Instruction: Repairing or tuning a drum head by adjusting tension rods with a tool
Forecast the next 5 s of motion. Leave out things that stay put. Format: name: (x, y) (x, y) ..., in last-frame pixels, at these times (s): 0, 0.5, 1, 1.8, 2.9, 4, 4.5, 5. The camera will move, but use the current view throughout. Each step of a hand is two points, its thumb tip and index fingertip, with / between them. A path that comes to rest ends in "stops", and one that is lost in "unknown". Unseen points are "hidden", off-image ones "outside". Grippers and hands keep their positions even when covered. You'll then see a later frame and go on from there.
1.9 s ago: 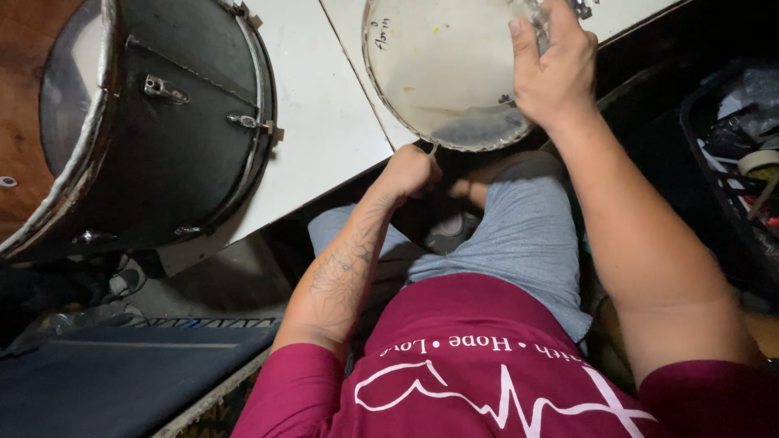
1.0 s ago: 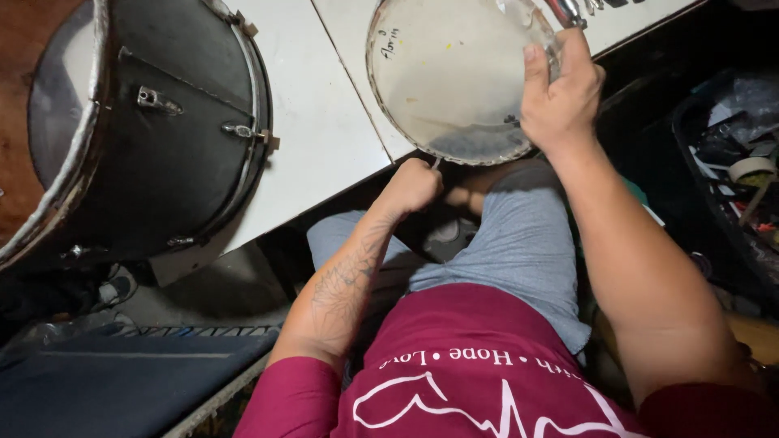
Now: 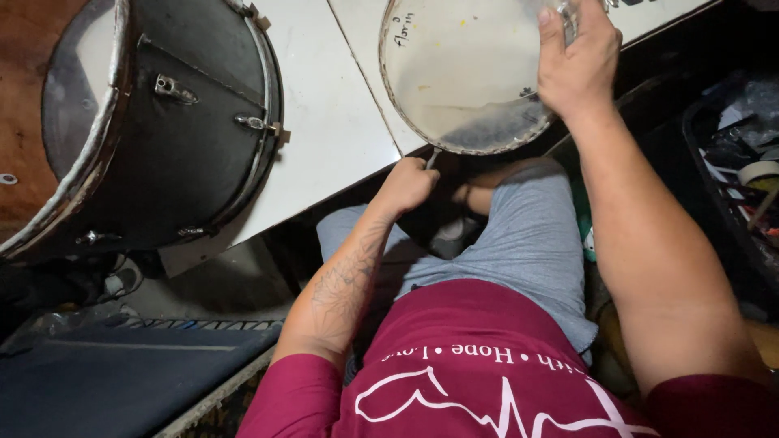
small translucent drum head with metal rim: (473, 61) (466, 61) (474, 64) (474, 65) (478, 60) (498, 56) (466, 75) (453, 88)
small metal hand tool: (432, 161) (433, 157) (435, 164) (435, 165) (434, 151) (405, 150) (337, 131) (344, 133)
left hand: (433, 178)/(427, 189) (430, 173)/(424, 184) (437, 179)/(427, 189) (441, 179)/(431, 188) (432, 164)/(427, 177) (408, 164)/(409, 175) (348, 133)/(345, 125) (352, 138)/(350, 131)
right hand: (549, 9)/(558, 8) (536, 8)/(551, 25) (549, 10)/(558, 12) (553, 12)/(561, 10) (548, 7)/(560, 12) (579, 16)/(585, 38) (539, 58)/(537, 72) (533, 84)/(539, 87)

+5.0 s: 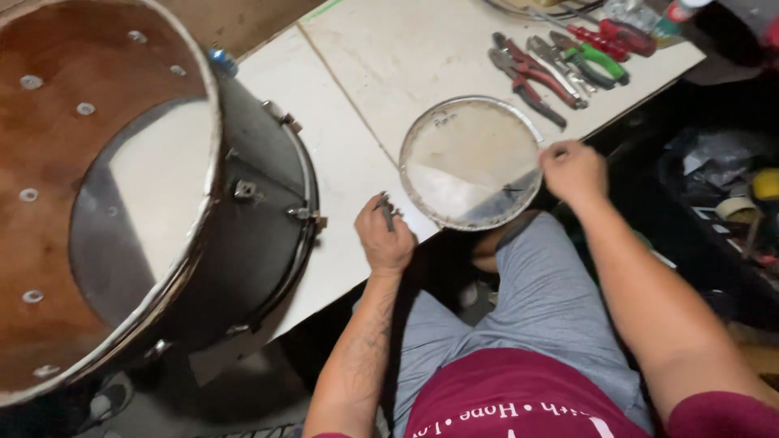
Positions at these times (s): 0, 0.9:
right hand: (547, 152)/(550, 153) (534, 134)/(545, 132)

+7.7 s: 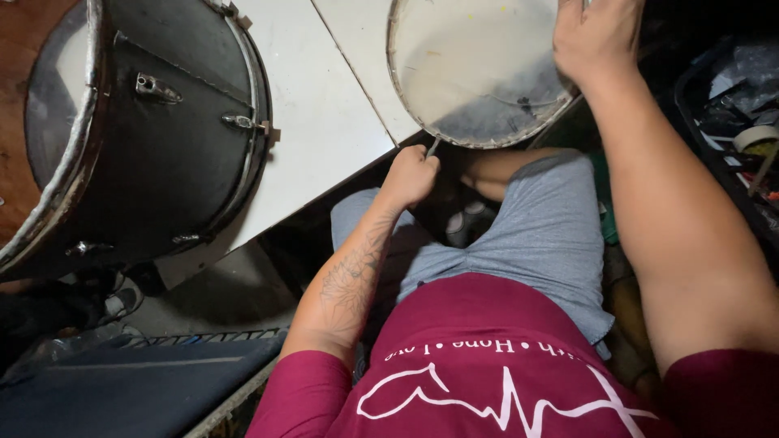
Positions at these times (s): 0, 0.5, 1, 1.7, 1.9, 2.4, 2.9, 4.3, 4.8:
left hand: (431, 161)/(424, 172) (440, 169)/(431, 182) (440, 166)/(436, 174) (443, 165)/(440, 180) (445, 164)/(441, 178) (449, 170)/(444, 173) (445, 169)/(437, 177) (439, 163)/(433, 173) (436, 164)/(430, 173)

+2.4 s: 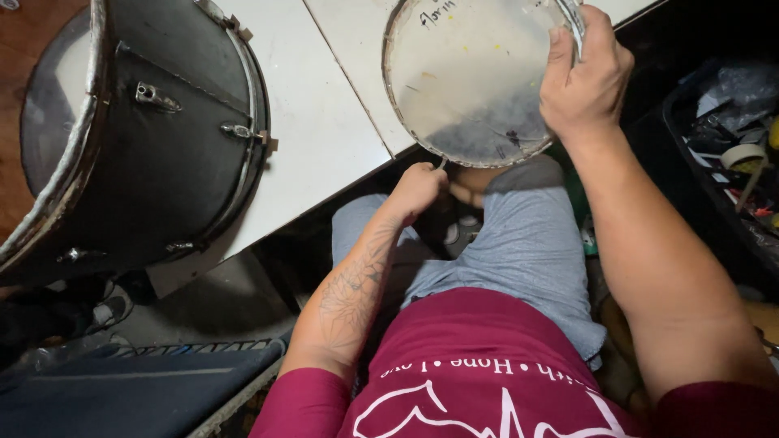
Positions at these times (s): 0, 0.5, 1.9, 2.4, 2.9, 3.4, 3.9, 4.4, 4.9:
right hand: (562, 28)/(577, 11) (565, 7)/(573, 15) unknown

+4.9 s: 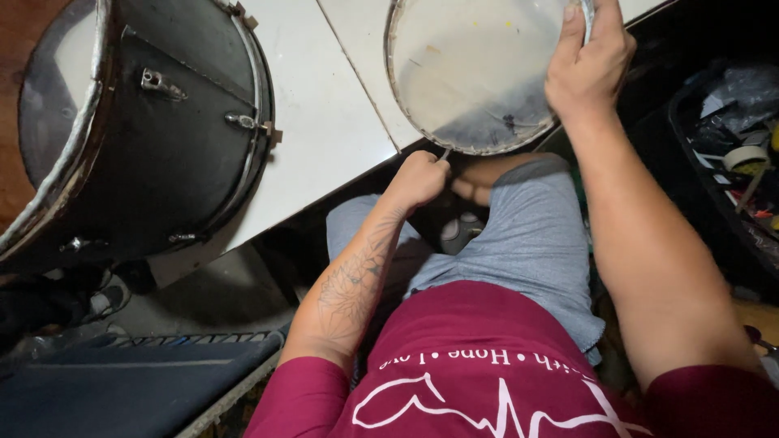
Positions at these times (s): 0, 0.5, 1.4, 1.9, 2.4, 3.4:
small metal hand tool: (444, 156) (444, 155) (441, 162) (433, 168) (429, 162) (420, 162)
left hand: (443, 169)/(438, 185) (444, 175)/(442, 181) (440, 175)/(433, 182) (435, 183)/(425, 194) (431, 174)/(426, 187) (419, 177)/(409, 183)

